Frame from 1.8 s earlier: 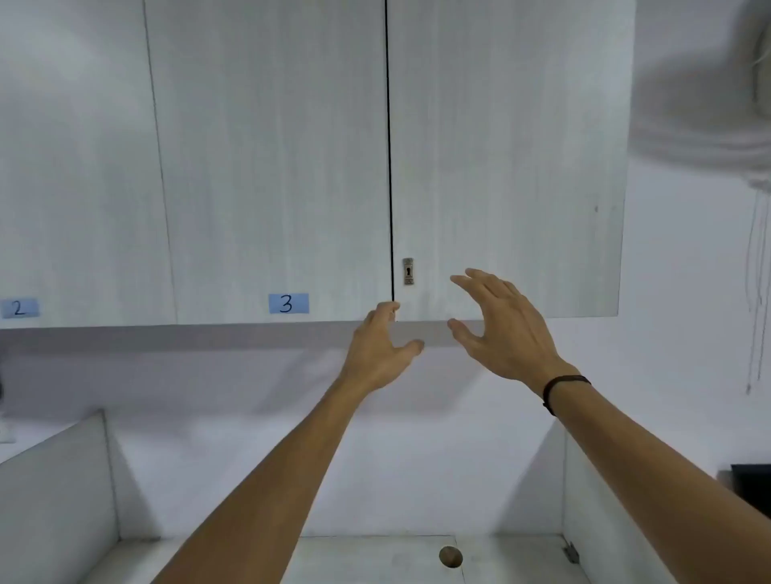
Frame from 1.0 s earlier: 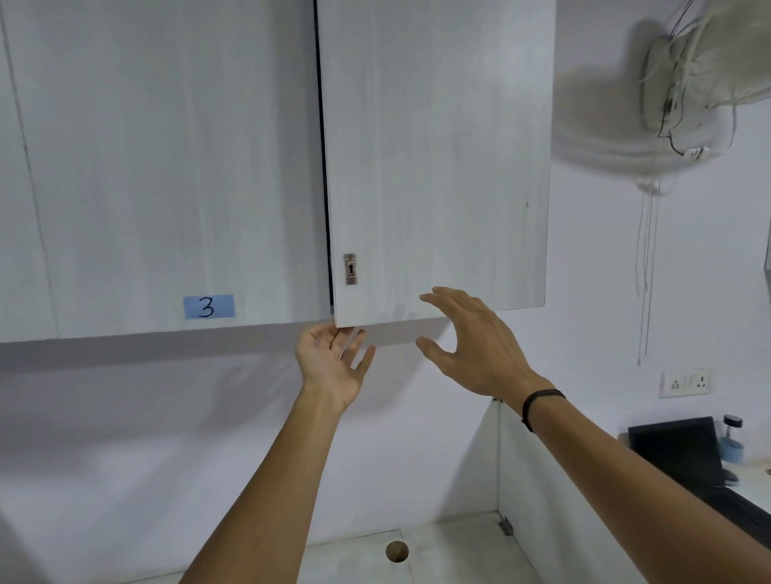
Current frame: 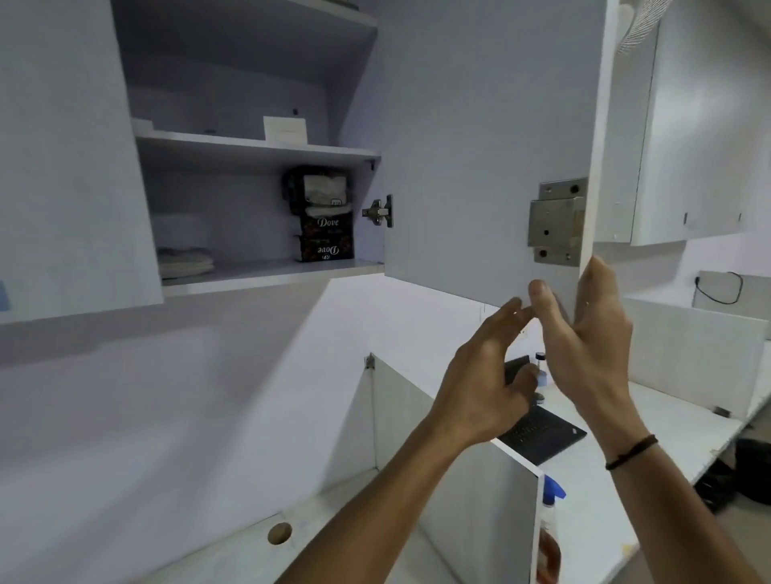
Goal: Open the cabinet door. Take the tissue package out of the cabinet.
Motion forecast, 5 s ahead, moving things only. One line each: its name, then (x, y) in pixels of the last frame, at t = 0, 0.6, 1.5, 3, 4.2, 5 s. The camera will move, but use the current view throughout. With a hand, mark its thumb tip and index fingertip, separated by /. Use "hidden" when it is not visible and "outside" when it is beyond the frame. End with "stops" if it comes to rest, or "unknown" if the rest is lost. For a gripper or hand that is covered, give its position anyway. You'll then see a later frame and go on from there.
cabinet door with keyhole lock: (488, 144) (469, 174) (469, 174) (469, 174) (469, 174) hidden
cabinet door labeled 3: (67, 157) (67, 157) outside hidden hidden hidden
clear and black plastic tissue package: (184, 263) (184, 263) (184, 263) (184, 263) (175, 257) outside
stack of white tissues: hidden hidden hidden hidden (183, 257) outside
left hand: (535, 365)/(535, 297) (337, 337)/(325, 288) (89, 337)/(61, 278) outside (133, 246)/(149, 239) outside
right hand: (536, 284)/(564, 262) (400, 311)/(403, 298) (128, 303)/(122, 294) outside (177, 276)/(185, 233) outside

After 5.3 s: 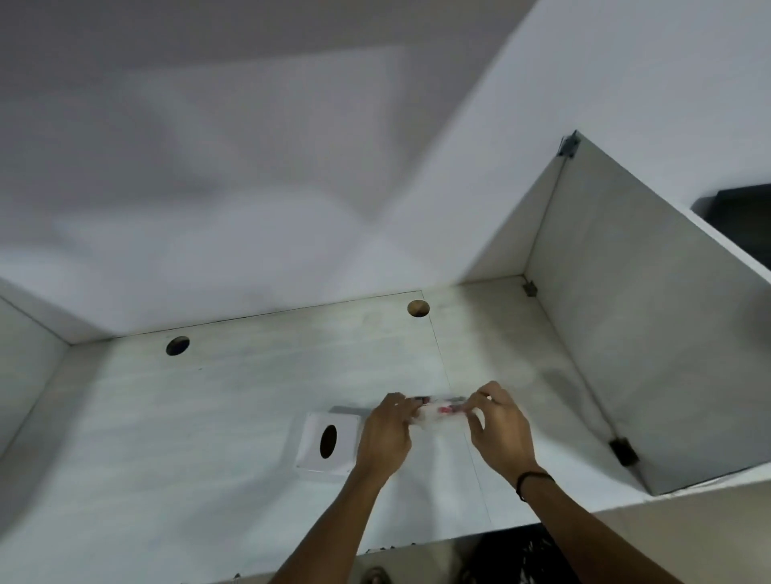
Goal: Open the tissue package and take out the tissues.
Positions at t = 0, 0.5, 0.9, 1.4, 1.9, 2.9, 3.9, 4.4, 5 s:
clear and black plastic tissue package: (440, 411) (440, 413) (434, 412) (434, 412) (434, 412) (434, 412) (430, 398) (414, 370) (419, 383)
stack of white tissues: (440, 411) (437, 414) (431, 414) (431, 414) (431, 414) (431, 414) (430, 401) (417, 373) (422, 388)
white tissue box with oval slot: (329, 442) (328, 430) (332, 435) (344, 453) (294, 464) (282, 461) stops
left hand: (400, 428)/(420, 404) (365, 451)/(346, 427) (364, 455)/(347, 458) (342, 462)/(361, 465) (281, 477)/(308, 483) (276, 462)/(268, 463) (390, 419)/(392, 425) (397, 382)/(404, 377) (405, 392)/(411, 384)
right hand: (481, 423)/(464, 415) (428, 462)/(421, 455) (398, 448)/(398, 455) (367, 430)/(359, 448) (397, 436)/(382, 444) (423, 451)/(421, 463) (455, 391)/(460, 392) (448, 335)/(445, 338) (433, 382)/(460, 374)

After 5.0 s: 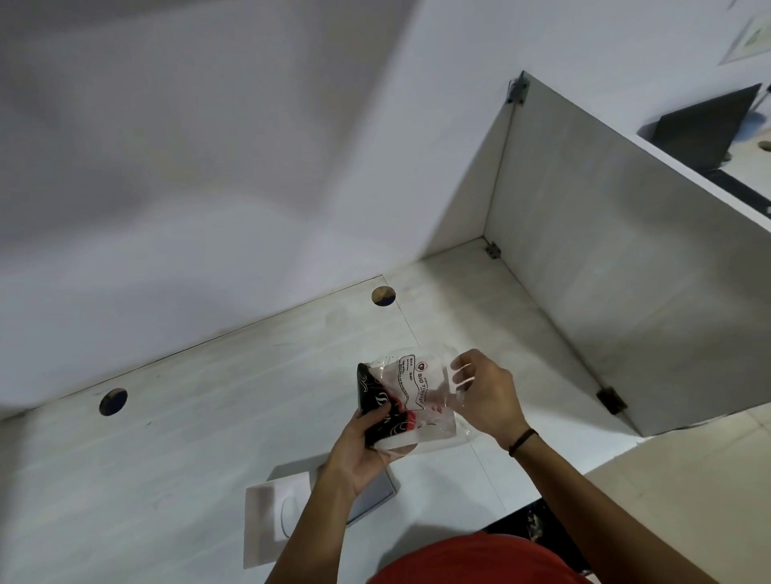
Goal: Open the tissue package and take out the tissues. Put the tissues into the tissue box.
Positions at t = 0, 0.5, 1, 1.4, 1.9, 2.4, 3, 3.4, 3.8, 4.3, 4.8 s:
clear and black plastic tissue package: (410, 401) (437, 399) (427, 421) (400, 421) stops
stack of white tissues: (413, 401) (446, 399) (522, 403) (459, 401) (373, 444) (300, 481) (262, 523) (259, 519) (272, 514) (266, 520) (272, 511)
gray square tissue box base: (372, 491) (372, 491) (372, 491) (372, 491) (372, 491) (372, 491) (372, 491) (372, 491) (372, 491) (372, 491) (318, 489)
left hand: (396, 413)/(400, 400) (425, 411)/(431, 404) (410, 422)/(392, 418) (439, 378)/(456, 385) (387, 432)/(383, 413) (297, 482)/(292, 472) (246, 524)/(244, 516) (239, 526)/(248, 520) (250, 511)/(250, 513) (261, 547)/(256, 496) (287, 516)/(286, 509)
right hand: (425, 397)/(451, 378) (450, 400)/(451, 395) (521, 401)/(523, 392) (461, 400)/(450, 383) (401, 496)/(341, 397) (299, 450)/(324, 449) (294, 517)/(299, 517) (296, 513)/(297, 521) (309, 503)/(309, 505) (297, 540)/(293, 495) (330, 491)/(332, 483)

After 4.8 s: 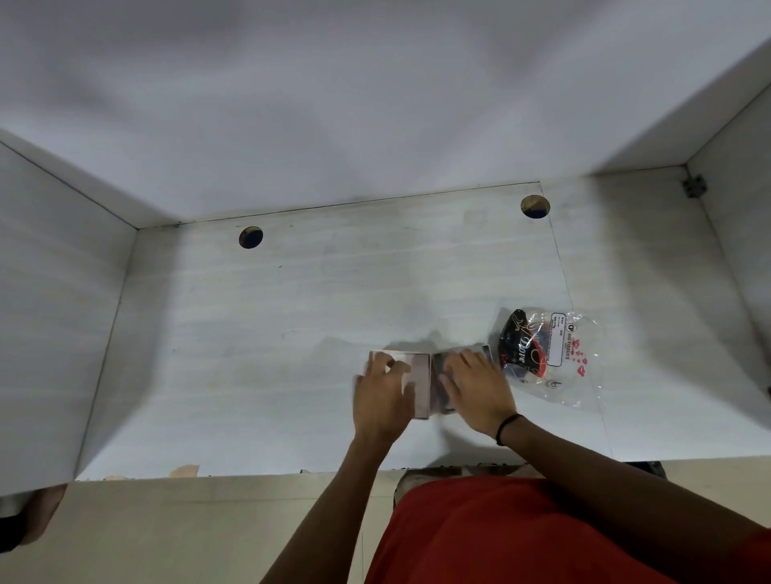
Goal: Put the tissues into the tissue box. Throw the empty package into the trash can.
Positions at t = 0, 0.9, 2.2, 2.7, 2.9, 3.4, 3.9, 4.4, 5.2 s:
clear and black plastic tissue package: (545, 349) (545, 349) (545, 349) (545, 349) (545, 349) (545, 349) (557, 331) (577, 356) (628, 490)
stack of white tissues: (407, 379) (414, 383) hidden hidden hidden (437, 308) stops
white tissue box with oval slot: (402, 384) (402, 384) (402, 384) (399, 386) (403, 383) (441, 316) (435, 316) stops
gray square tissue box base: (459, 377) (504, 356) (399, 383) (398, 384) (403, 386) hidden hidden hidden hidden
left hand: (411, 388)/(409, 381) (471, 372)/(482, 374) (369, 381)/(370, 378) (377, 376)/(362, 376) (384, 371)/(377, 374) (425, 346)/(411, 321) (473, 334)/(465, 323) (533, 361)/(522, 348) (557, 476)/(576, 472)
right hand: (452, 381)/(454, 375) (517, 342)/(514, 338) (430, 385)/(433, 382) (432, 382)/(435, 373) (428, 377)/(424, 379) (482, 341)/(469, 321) (538, 331)/(541, 322) (602, 378)/(607, 391) (674, 525)/(673, 518)

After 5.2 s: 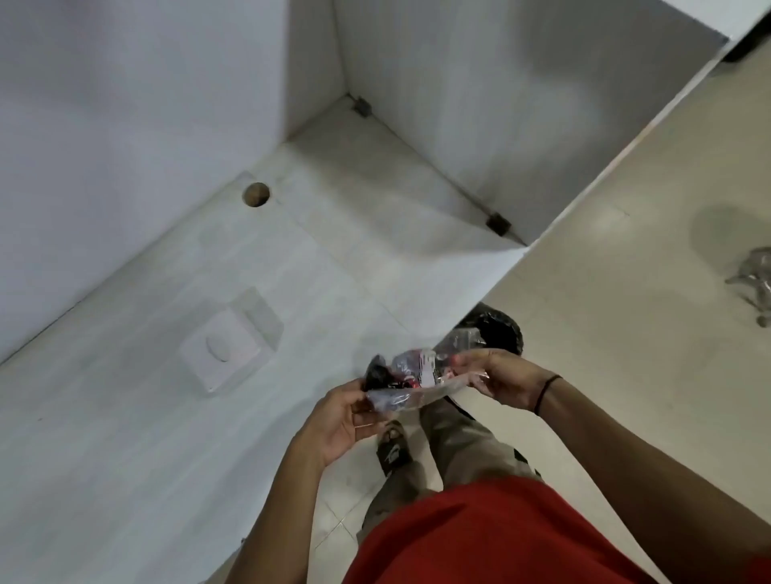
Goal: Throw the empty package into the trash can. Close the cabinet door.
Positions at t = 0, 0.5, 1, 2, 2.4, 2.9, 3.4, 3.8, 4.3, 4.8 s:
clear and black plastic tissue package: (419, 376) (497, 394) (493, 351) hidden hidden hidden hidden hidden hidden hidden
left hand: (374, 406)/(387, 390) (485, 423)/(487, 407) (504, 354)/(499, 349) (454, 250)/(455, 223) outside unknown
right hand: (465, 372)/(458, 370) (536, 400)/(529, 409) (511, 353)/(509, 346) (471, 226)/(462, 223) outside unknown

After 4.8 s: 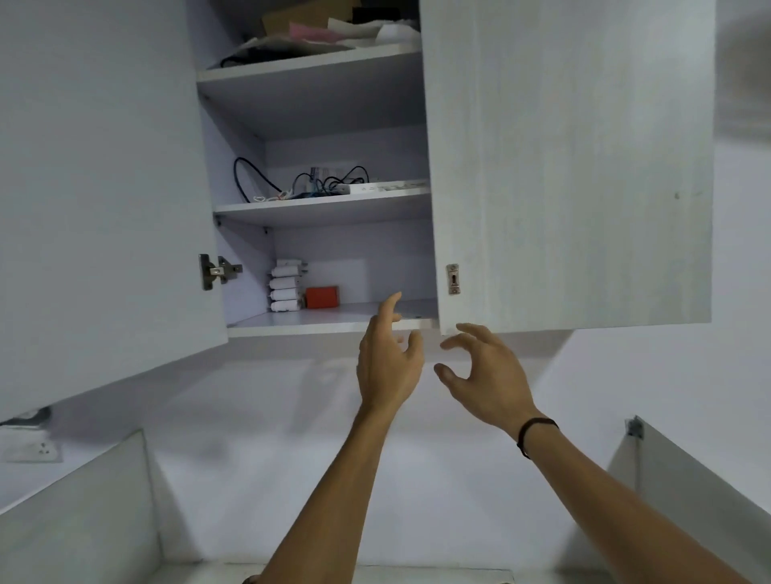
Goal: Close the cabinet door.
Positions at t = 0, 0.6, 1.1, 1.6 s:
cabinet door labeled 3: (102, 190) (102, 190) (108, 200) (313, 187)
left hand: (408, 330)/(390, 294) outside outside (394, 379)/(394, 326)
right hand: (431, 366)/(438, 342) (18, 450)/(36, 388) outside/(20, 336) (408, 337)/(424, 298)

